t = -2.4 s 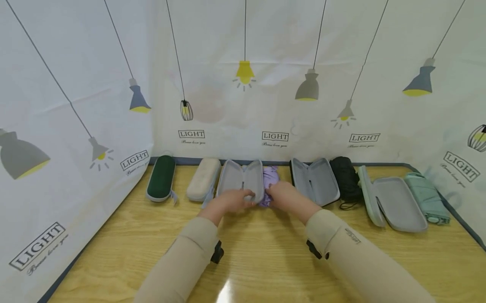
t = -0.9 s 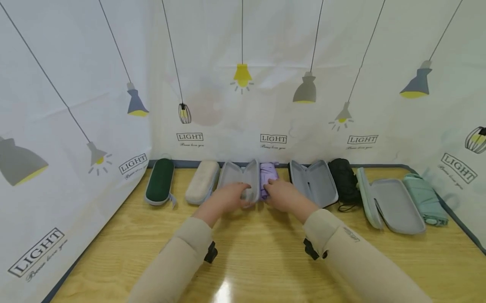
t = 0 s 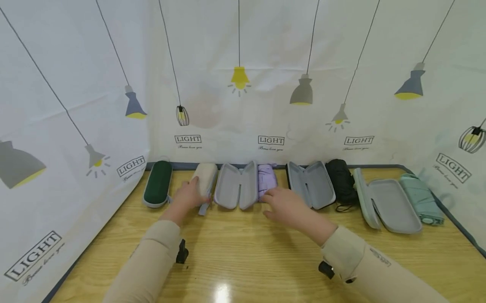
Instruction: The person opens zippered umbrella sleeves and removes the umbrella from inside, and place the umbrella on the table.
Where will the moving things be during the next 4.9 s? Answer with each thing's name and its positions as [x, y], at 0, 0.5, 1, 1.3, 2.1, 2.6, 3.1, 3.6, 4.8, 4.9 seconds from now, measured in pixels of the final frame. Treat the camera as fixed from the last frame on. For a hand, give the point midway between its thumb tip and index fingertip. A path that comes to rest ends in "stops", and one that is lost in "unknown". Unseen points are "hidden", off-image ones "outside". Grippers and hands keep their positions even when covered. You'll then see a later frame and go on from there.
cream zippered umbrella case: [202, 183] [202, 186] [200, 192] [200, 199] [201, 213] [206, 221] [210, 224] [216, 227] [241, 235] [242, 235]
left hand: [206, 186] [204, 192] [202, 200] [201, 207] [203, 223] [210, 231] [209, 230] [215, 216] [230, 219] [231, 219]
right hand: [262, 204] [260, 212] [255, 219] [251, 224] [234, 233] [222, 234] [227, 230] [232, 230] [262, 235] [265, 235]

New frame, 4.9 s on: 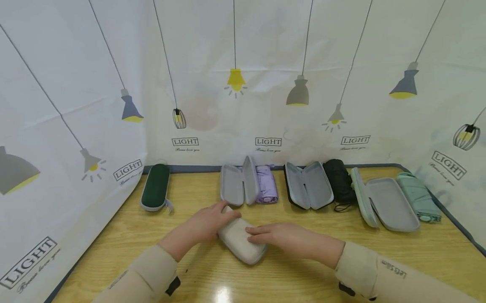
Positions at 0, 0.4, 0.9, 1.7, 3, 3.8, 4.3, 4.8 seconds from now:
cream zippered umbrella case: [241, 237] [248, 238] [260, 239] [272, 242] [274, 243] [272, 239] [269, 239] [265, 241]
left hand: [230, 221] [236, 221] [244, 224] [252, 229] [252, 238] [251, 241] [251, 240] [250, 231]
right hand: [264, 236] [269, 234] [285, 228] [302, 235] [307, 235] [298, 252] [289, 250] [290, 245]

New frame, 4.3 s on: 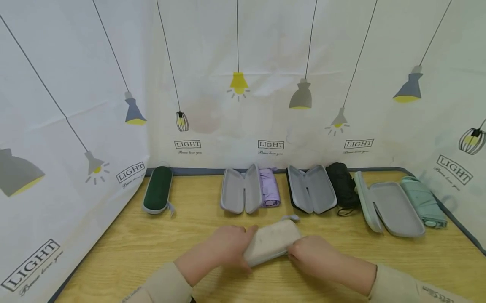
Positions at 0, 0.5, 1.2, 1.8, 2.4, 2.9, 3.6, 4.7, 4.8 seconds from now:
cream zippered umbrella case: [271, 243] [267, 245] [275, 246] [284, 245] [290, 245] [292, 244] [298, 246] [287, 240] [286, 240]
left hand: [253, 243] [253, 234] [261, 243] [271, 248] [283, 262] [288, 265] [275, 222] [267, 231] [267, 234]
right hand: [291, 254] [293, 249] [294, 255] [302, 274] [309, 284] [307, 285] [321, 281] [325, 252] [324, 249]

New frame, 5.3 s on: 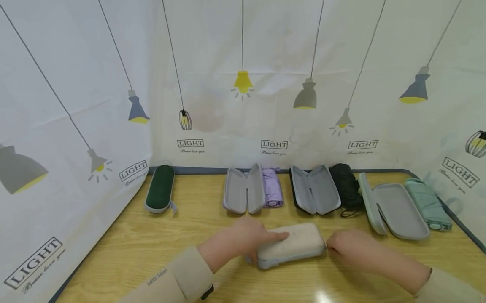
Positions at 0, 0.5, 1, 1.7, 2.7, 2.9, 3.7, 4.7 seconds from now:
cream zippered umbrella case: [289, 245] [288, 247] [283, 247] [279, 244] [281, 243] [283, 242] stops
left hand: [271, 245] [274, 250] [269, 253] [270, 250] [279, 252] [277, 246] [266, 237] [266, 232]
right hand: [328, 249] [307, 259] [296, 252] [294, 253] [284, 253] [280, 251] [275, 256] [272, 257]

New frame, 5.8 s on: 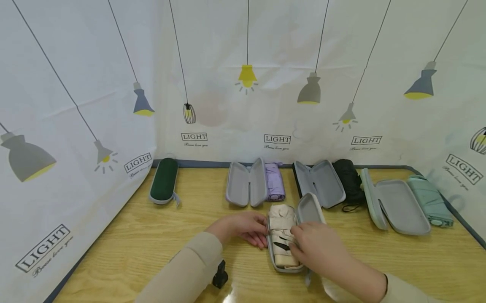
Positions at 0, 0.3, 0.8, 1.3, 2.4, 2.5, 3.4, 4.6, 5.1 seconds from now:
cream zippered umbrella case: [296, 236] [297, 236] [299, 237] [299, 235] [296, 239] [295, 239] [294, 241] [301, 244] [322, 247]
cream folded umbrella: [283, 237] [284, 237] [284, 237] [283, 235] [312, 222] [319, 218] [333, 236] [339, 234] [360, 236]
left hand: [268, 230] [269, 230] [269, 229] [269, 229] [264, 223] [264, 222] [264, 224] [274, 228] [288, 235]
right hand: [291, 240] [284, 230] [278, 226] [277, 226] [309, 214] [317, 211] [329, 230] [321, 240] [340, 242]

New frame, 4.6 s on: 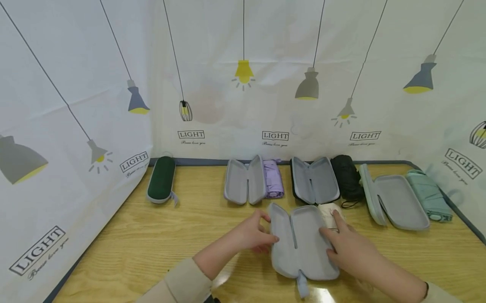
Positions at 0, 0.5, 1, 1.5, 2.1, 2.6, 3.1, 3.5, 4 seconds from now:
cream zippered umbrella case: [301, 242] [322, 244] [334, 238] [339, 231] [341, 232] [341, 232] [340, 233] [347, 232] [347, 232]
cream folded umbrella: [339, 231] [359, 233] [371, 227] [376, 223] stops
open mint green umbrella case: [394, 199] [394, 199] [397, 198] [399, 192] stops
left hand: [273, 226] [287, 233] [299, 228] [304, 223] [309, 221] [302, 217] [272, 213] [238, 202] [188, 187]
right hand: [320, 237] [340, 239] [353, 232] [357, 226] [355, 222] [340, 219] [313, 213] [285, 212] [263, 214]

